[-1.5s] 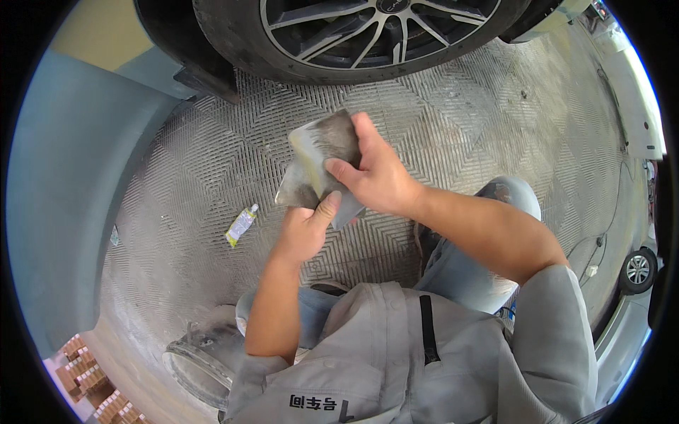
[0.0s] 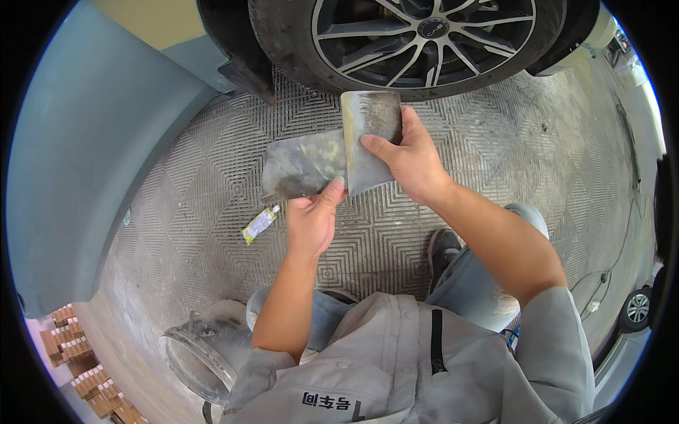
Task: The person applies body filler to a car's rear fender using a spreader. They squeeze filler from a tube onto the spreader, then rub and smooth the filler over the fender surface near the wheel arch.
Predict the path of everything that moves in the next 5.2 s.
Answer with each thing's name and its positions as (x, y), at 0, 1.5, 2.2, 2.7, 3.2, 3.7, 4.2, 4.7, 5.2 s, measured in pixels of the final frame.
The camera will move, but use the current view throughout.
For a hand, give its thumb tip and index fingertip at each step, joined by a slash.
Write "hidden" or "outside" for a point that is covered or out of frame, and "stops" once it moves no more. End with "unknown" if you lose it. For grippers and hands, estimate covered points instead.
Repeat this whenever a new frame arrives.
metal spreader with yellow filler edge: (371, 140) (379, 141) (372, 152) (387, 140) (371, 152) (368, 157) (380, 142) (372, 152) (358, 167)
dark stained metal spreader: (306, 164) (310, 168) (331, 187) (326, 175) (322, 190) (325, 195) (318, 182) (324, 198) (312, 199)
left hand: (324, 177)/(331, 165) (292, 185)/(332, 154) (354, 201)/(353, 180) (315, 192)/(328, 164) (339, 198)/(335, 174) (352, 203)/(355, 181) (331, 190)/(333, 166) (355, 202)/(353, 184) (345, 202)/(343, 182)
right hand: (364, 138)/(375, 118) (375, 136)/(389, 113) (371, 166)/(390, 139) (378, 146)/(397, 125) (373, 163)/(391, 140) (383, 148)/(401, 127) (377, 144)/(396, 121) (378, 160)/(397, 131) (372, 167)/(390, 139)

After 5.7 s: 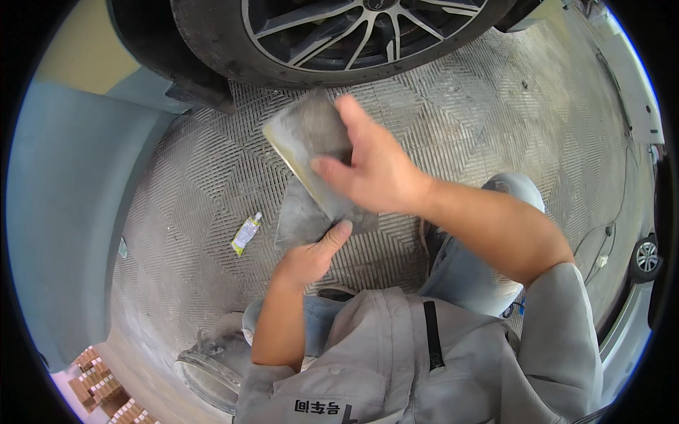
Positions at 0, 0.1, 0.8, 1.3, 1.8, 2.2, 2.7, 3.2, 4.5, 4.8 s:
metal spreader with yellow filler edge: (315, 154) (337, 99) (315, 133) (342, 106) (302, 172) (301, 172) (354, 73) (321, 130) (317, 132) (323, 131)
dark stained metal spreader: (310, 217) (329, 204) (308, 218) (317, 189) (334, 222) (335, 205) (336, 188) (311, 194) (304, 227) (270, 219)
left hand: (340, 220)/(342, 197) (336, 215)/(338, 195) (305, 196)/(355, 194) (301, 203)/(320, 176) (321, 210)/(341, 184) (287, 186)/(310, 166) (314, 189)/(316, 200) (290, 185)/(293, 197) (290, 193)/(303, 191) (247, 190)/(256, 181)
right hand: (322, 152)/(336, 112) (336, 107)/(350, 76) (313, 134)/(317, 102) (323, 115)/(337, 84) (319, 186)/(321, 143) (313, 192)/(299, 148) (354, 71)/(357, 57) (329, 146)/(318, 131) (323, 133)/(307, 110) (339, 131)/(332, 124)

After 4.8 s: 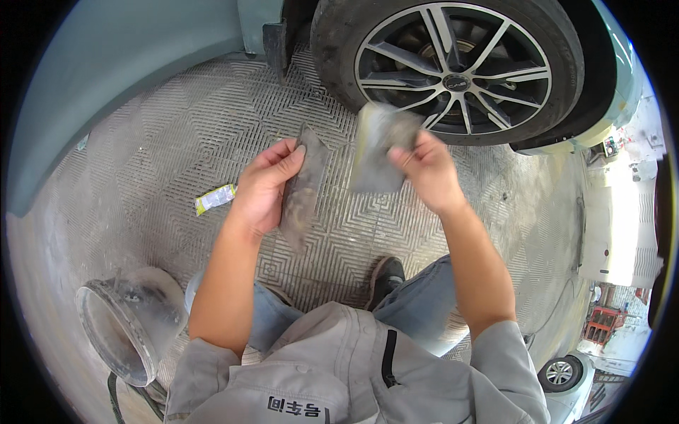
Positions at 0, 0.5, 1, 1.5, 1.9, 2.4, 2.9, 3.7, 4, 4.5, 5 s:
metal spreader with yellow filler edge: (383, 147) (354, 196) (389, 147) (410, 137) (382, 176) (397, 135) (384, 138) (395, 167) (377, 160) (387, 152) (356, 159)
dark stained metal spreader: (302, 188) (306, 175) (314, 174) (341, 182) (334, 185) (323, 206) (342, 193) (339, 185) (321, 184) (323, 181) (323, 187)
left hand: (303, 151)/(310, 150) (297, 149)/(294, 145) (306, 151)/(303, 150) (334, 163)/(333, 159) (324, 164)/(319, 153) (328, 171)/(336, 169) (340, 177)/(336, 164) (330, 168)/(331, 155) (319, 166)/(317, 154) (315, 163)/(311, 151) (315, 159)/(310, 148)
right hand: (396, 155)/(392, 146) (372, 184)/(362, 175) (433, 119)/(409, 120) (409, 150)/(409, 136) (382, 177)/(373, 165) (401, 143)/(402, 119) (387, 155)/(385, 137) (416, 199)/(385, 141) (393, 185)/(370, 164) (399, 161)/(387, 142) (385, 164)/(375, 158)

